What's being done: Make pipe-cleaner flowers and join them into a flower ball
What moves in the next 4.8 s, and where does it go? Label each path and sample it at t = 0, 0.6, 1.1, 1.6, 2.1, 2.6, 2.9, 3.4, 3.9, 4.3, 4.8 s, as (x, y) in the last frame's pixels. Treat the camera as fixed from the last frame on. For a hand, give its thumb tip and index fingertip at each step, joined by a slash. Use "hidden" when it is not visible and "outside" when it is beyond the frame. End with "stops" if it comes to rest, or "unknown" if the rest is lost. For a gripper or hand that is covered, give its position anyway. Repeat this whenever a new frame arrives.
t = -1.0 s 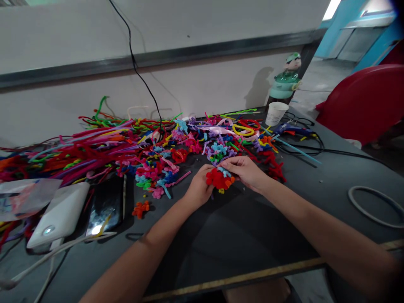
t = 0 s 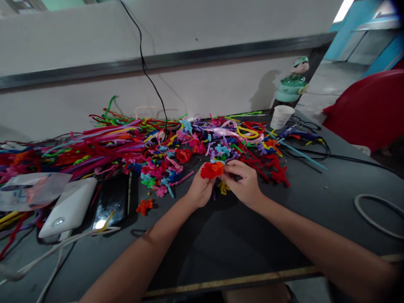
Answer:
pipe-cleaner flower bunch with red center: (213, 170) (214, 173) (220, 181) (219, 183) (202, 163) (202, 159) (201, 158) (202, 160) (203, 160) (205, 166) (223, 182)
green pipe-cleaner flower: hidden hidden hidden hidden hidden hidden hidden hidden (240, 145) (237, 147) (215, 174)
left hand: (215, 174)/(219, 175) (213, 177)/(219, 178) (218, 183)/(222, 182) (219, 185)/(220, 186) (206, 166)/(211, 172) (207, 163)/(211, 171) (205, 164)/(211, 171) (207, 165)/(212, 172) (207, 165)/(212, 172) (206, 169)/(212, 170) (217, 177)/(220, 173)
right hand: (219, 175)/(218, 174) (221, 176)/(221, 177) (226, 175)/(227, 164) (225, 179)/(224, 167) (235, 163)/(233, 154) (244, 157)/(238, 146) (242, 160)/(237, 148) (243, 152)/(241, 146) (251, 144)/(248, 145) (236, 153)/(241, 154) (224, 171)/(228, 166)

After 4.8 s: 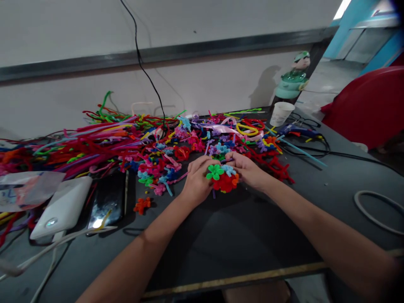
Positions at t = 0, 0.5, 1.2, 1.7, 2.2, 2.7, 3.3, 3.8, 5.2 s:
pipe-cleaner flower bunch with red center: (223, 179) (223, 172) (215, 168) (218, 173) (218, 170) (222, 167) (221, 165) (224, 168) (233, 151)
green pipe-cleaner flower: (215, 172) (211, 167) (206, 159) (214, 163) (217, 165) (220, 158) (214, 157) (223, 159) (230, 142)
left hand: (217, 175)/(220, 171) (212, 171)/(214, 176) (208, 173)/(217, 173) (219, 176)/(226, 176) (220, 174)/(227, 170) (225, 189)/(229, 173) (220, 170)/(222, 169) (221, 170)/(223, 174) (211, 158)/(210, 158)
right hand: (225, 168)/(228, 163) (227, 168)/(231, 158) (221, 173)/(218, 173) (222, 175)/(222, 176) (226, 166)/(225, 172) (232, 166)/(227, 169) (225, 169)/(222, 171) (227, 173)/(228, 174) (233, 159)/(231, 153)

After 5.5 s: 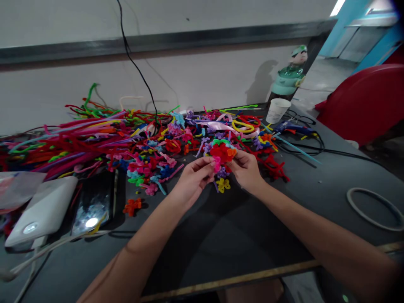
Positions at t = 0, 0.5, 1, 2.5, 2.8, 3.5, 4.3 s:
pipe-cleaner flower bunch with red center: (223, 151) (219, 153) (219, 155) (224, 160) (221, 169) (223, 170) (214, 157)
green pipe-cleaner flower: (220, 142) (212, 146) (214, 145) (212, 153) (207, 165) (215, 178) (205, 159)
hot pink pipe-cleaner flower: (216, 163) (213, 168) (206, 161) (225, 166) (225, 179) (234, 168) (222, 156)
left hand: (216, 165)/(215, 163) (208, 165)/(207, 161) (201, 160)/(197, 158) (220, 172)/(221, 164) unknown
right hand: (223, 161)/(220, 156) (221, 163)/(218, 165) (219, 165)/(217, 162) (223, 167)/(222, 173) (221, 175)/(221, 179) (224, 175)/(227, 186) (215, 165)/(221, 169)

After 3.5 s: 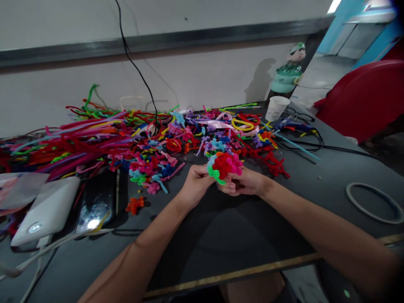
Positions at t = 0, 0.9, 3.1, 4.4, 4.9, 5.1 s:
pipe-cleaner flower bunch with red center: (224, 167) (214, 154) (190, 145) (182, 147) (184, 145) (185, 144)
green pipe-cleaner flower: (216, 175) (206, 156) (185, 149) (176, 152) stops
hot pink pipe-cleaner flower: (235, 165) (222, 154) hidden hidden hidden hidden
lavender pipe-cleaner flower: hidden hidden hidden (161, 130) (150, 149) (150, 149)
left hand: (224, 176)/(219, 182) (216, 161)/(214, 170) (191, 152)/(194, 155) (183, 153)/(187, 160) (185, 153)/(189, 156) (185, 153)/(189, 155)
right hand: (225, 171)/(228, 182) (216, 162)/(222, 166) (215, 148)/(222, 156) (183, 124)/(189, 134) (212, 143)/(212, 143) (207, 147)/(207, 142)

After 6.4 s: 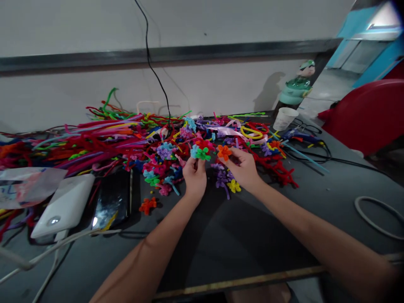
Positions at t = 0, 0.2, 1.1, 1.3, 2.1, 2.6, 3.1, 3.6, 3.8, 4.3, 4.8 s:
pipe-cleaner flower bunch with red center: (202, 150) (211, 154) (223, 161) (225, 162) (211, 154) (204, 151) (208, 152) (214, 155) (216, 155) (216, 155) (219, 157)
green pipe-cleaner flower: (203, 154) (210, 158) (224, 169) (227, 171) (213, 159) (208, 154) (212, 156) (207, 156) (209, 158) (208, 159) (211, 160)
orange pipe-cleaner flower: (224, 152) (225, 158) (233, 162) (235, 163) (219, 153) (213, 150) (217, 151) (215, 157) (219, 153) (219, 157) (225, 160)
light pink pipe-cleaner flower: hidden hidden hidden hidden hidden (239, 148) (237, 147) (226, 163) (229, 157) (236, 153) (229, 154)
left hand: (204, 157)/(205, 159) (213, 160)/(214, 158) (226, 168)/(223, 170) (226, 171)/(221, 173) (214, 160)/(211, 155) (208, 156)/(206, 157) (213, 159)/(211, 157) (220, 162)/(217, 160) (220, 161)/(216, 162) (222, 162)/(217, 165) (222, 164)/(219, 164)
right hand: (221, 157)/(219, 155) (222, 164)/(220, 161) (230, 162)/(238, 155) (228, 164)/(235, 157) (245, 152)/(243, 148) (248, 153)/(241, 144) (242, 145)/(240, 147) (225, 167)/(223, 166) (226, 165)/(224, 160) (231, 160)/(229, 156) (225, 163)/(226, 163)

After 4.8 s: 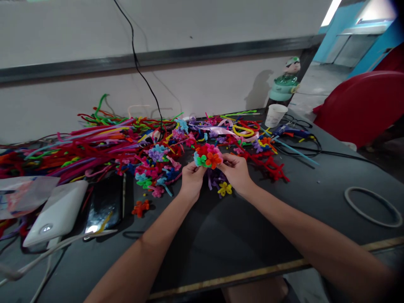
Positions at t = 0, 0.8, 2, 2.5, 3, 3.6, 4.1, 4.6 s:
pipe-cleaner flower bunch with red center: (208, 157) (204, 155) (198, 154) (193, 153) (195, 151) (192, 150) (191, 150) hidden
green pipe-cleaner flower: (200, 160) (196, 155) (188, 159) (184, 156) (186, 155) (184, 154) (184, 154) hidden
orange pipe-cleaner flower: (213, 159) (205, 155) (201, 161) (195, 157) (197, 155) (193, 152) (193, 151) hidden
light pink pipe-cleaner flower: (217, 152) (212, 151) (206, 149) (201, 148) (203, 149) (201, 149) (200, 149) hidden
left hand: (210, 163)/(209, 163) (206, 162)/(207, 163) (196, 164)/(198, 167) (193, 161)/(195, 161) (194, 159)/(196, 159) stops
right hand: (213, 162)/(214, 162) (210, 173)/(216, 180) (239, 140)/(236, 144) (236, 153)/(228, 148) (229, 157)/(221, 156) (217, 177)/(213, 172) (216, 176)/(208, 165) (221, 187)/(223, 186)

